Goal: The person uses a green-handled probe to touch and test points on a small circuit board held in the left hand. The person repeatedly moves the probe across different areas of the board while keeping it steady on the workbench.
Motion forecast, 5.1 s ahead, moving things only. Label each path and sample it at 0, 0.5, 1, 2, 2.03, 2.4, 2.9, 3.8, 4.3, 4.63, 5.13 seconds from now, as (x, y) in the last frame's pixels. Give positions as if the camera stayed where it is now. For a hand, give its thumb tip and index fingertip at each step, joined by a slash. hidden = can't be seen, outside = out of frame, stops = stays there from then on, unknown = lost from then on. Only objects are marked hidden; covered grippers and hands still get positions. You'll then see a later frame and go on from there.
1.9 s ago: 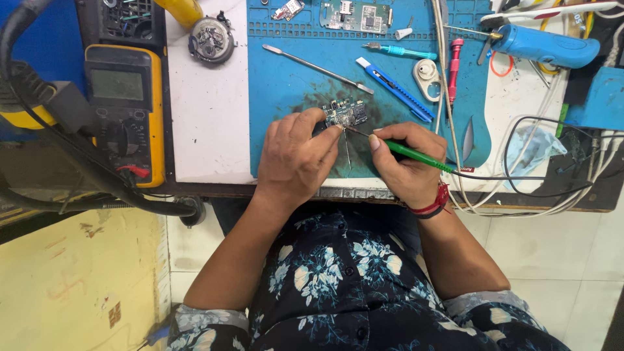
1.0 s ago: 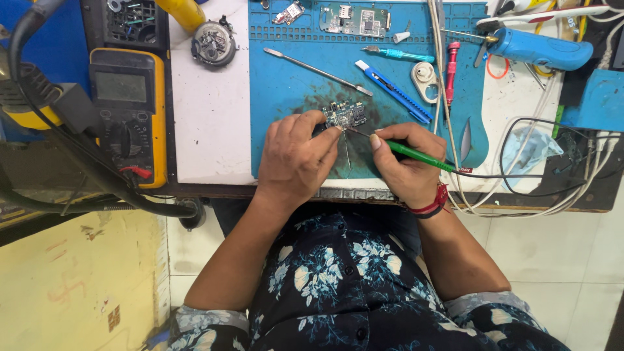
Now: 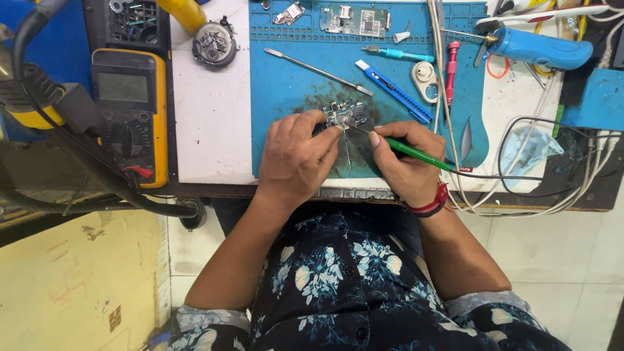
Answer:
green-handled probe: (402, 147) (400, 147) (400, 148) (399, 147) (399, 147) (399, 147) (399, 147) (380, 150) (398, 159) (394, 157) (392, 157)
right hand: (374, 134)/(380, 130) (373, 134)/(380, 129) (372, 135)/(379, 129) (373, 135)/(379, 130) (373, 135)/(379, 130) (373, 135)/(379, 129) (373, 135)/(379, 130) (358, 137)/(365, 114) (372, 137)/(376, 129) (367, 142)/(375, 136) (366, 142)/(374, 135)

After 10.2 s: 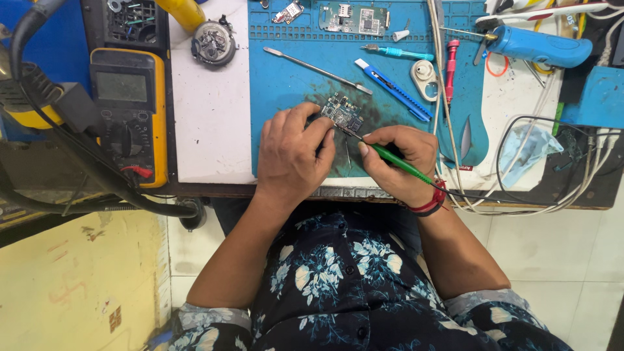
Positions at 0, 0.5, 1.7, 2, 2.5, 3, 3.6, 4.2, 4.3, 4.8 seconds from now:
green-handled probe: (388, 155) (393, 154) (394, 129) (396, 146) (398, 152) (398, 152) (397, 152) (402, 149) (400, 150) (394, 158)
left hand: (331, 135)/(328, 123) (331, 135)/(329, 122) (336, 139)/(328, 118) (339, 144)/(333, 128) (338, 141)/(333, 127) (338, 142)/(333, 128) (338, 142)/(333, 128) (348, 135)/(328, 107) (343, 135)/(329, 108) (331, 136)/(329, 107)
right hand: (364, 146)/(370, 139) (367, 142)/(374, 135) (387, 132)/(394, 109) (377, 135)/(383, 124) (373, 138)/(379, 136) (372, 138)/(379, 136) (372, 138)/(380, 136) (382, 133)/(388, 131) (379, 134)/(388, 133) (371, 142)/(381, 140)

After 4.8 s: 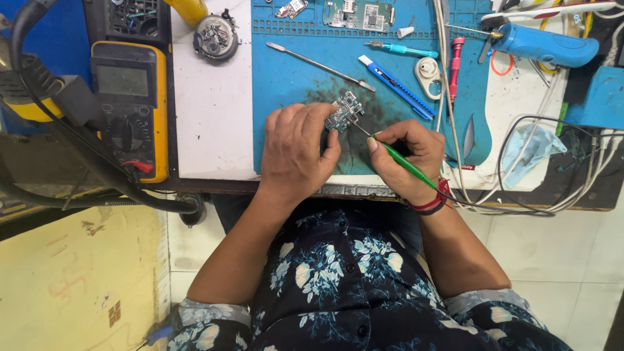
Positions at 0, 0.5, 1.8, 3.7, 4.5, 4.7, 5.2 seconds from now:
left hand: (333, 133)/(332, 104) (333, 133)/(332, 107) (331, 141)/(335, 122) (335, 153)/(339, 133) stops

